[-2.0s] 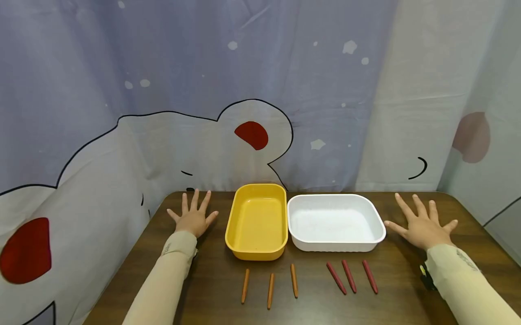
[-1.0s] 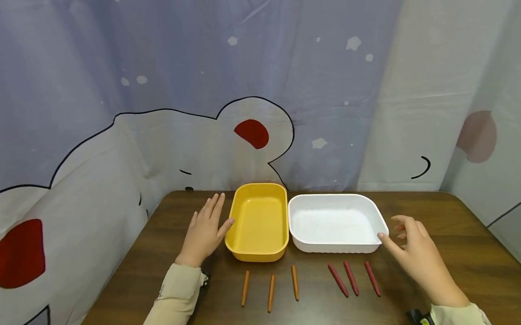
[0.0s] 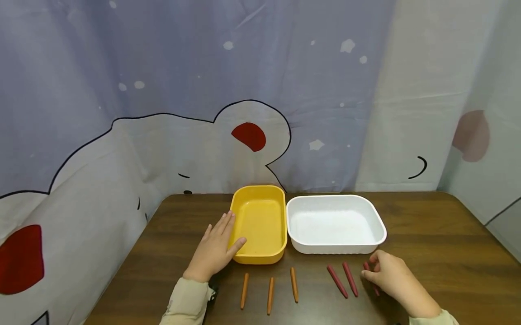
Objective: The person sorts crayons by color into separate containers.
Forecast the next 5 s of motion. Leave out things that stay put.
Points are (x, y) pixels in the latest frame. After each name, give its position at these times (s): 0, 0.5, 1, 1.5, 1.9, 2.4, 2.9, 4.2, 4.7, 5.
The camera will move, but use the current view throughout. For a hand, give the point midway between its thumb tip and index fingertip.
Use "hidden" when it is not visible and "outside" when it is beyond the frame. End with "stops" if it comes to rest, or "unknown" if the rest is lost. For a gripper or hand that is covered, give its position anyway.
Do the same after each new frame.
dark red crayon: (371, 279) (368, 270) (364, 267) (357, 270) (347, 255) (334, 226) (311, 222) (297, 229) stops
right hand: (360, 268) (362, 268) (358, 266) (347, 260) (338, 245) (326, 218) (305, 217) (320, 230) (329, 251) (335, 259)

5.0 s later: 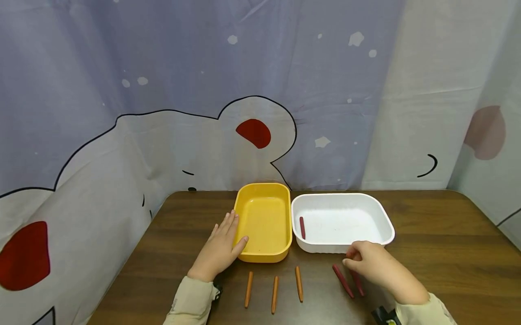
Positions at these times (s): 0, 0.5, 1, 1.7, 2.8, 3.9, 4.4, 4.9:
dark red crayon: (357, 282) (357, 280) (354, 271) (346, 269) (330, 258) (311, 230) stops
right hand: (341, 259) (352, 270) (354, 273) (344, 271) (321, 246) (324, 214) (326, 214) (330, 225)

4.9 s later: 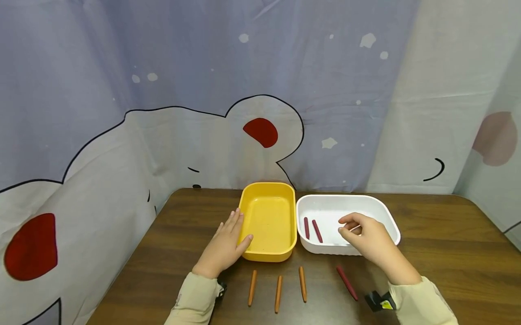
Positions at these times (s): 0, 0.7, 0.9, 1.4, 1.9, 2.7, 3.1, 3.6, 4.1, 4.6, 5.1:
dark red crayon: (347, 283) (347, 283) (347, 283) (342, 274) (341, 272) (338, 271) (337, 262) (337, 233) (336, 226) (333, 229) (333, 229)
right hand: (336, 226) (336, 258) (336, 266) (336, 274) (338, 272) (328, 266) (325, 250) (329, 224) (328, 219) (335, 219) (337, 217)

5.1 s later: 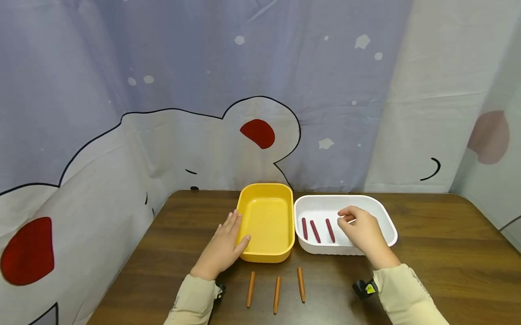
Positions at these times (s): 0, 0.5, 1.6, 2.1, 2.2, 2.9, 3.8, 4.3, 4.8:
right hand: (335, 217) (334, 224) (310, 237) (299, 250) (298, 252) (297, 273) (298, 274) (296, 272) (293, 271)

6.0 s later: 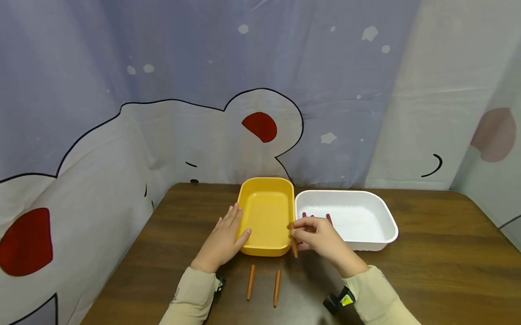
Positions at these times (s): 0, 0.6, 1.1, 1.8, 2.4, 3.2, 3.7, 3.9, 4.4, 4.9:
orange crayon: (293, 240) (272, 219) (260, 217) (245, 221) stops
orange crayon: (277, 288) (277, 288) (277, 288) (277, 288) (277, 288) (277, 288) (277, 288) (277, 287) (280, 287) (269, 276)
right hand: (287, 229) (268, 210) (259, 208) (268, 211) (279, 226) (277, 261) (277, 277) (276, 279) (276, 281) (267, 273)

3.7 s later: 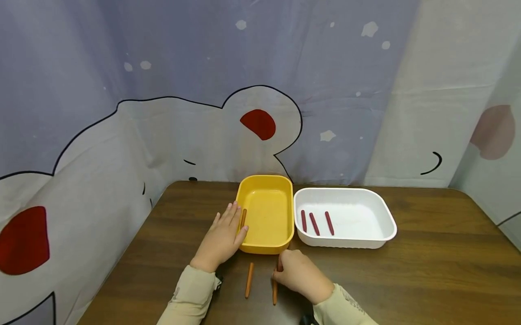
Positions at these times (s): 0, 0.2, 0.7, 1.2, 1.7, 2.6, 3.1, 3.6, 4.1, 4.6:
orange crayon: (275, 286) (276, 285) (278, 285) (268, 274) (266, 268) (275, 239) (264, 222) (265, 221) stops
right hand: (275, 275) (275, 277) (275, 279) (266, 271) (262, 269) (267, 229) (258, 214) (263, 204) (267, 212) (263, 234)

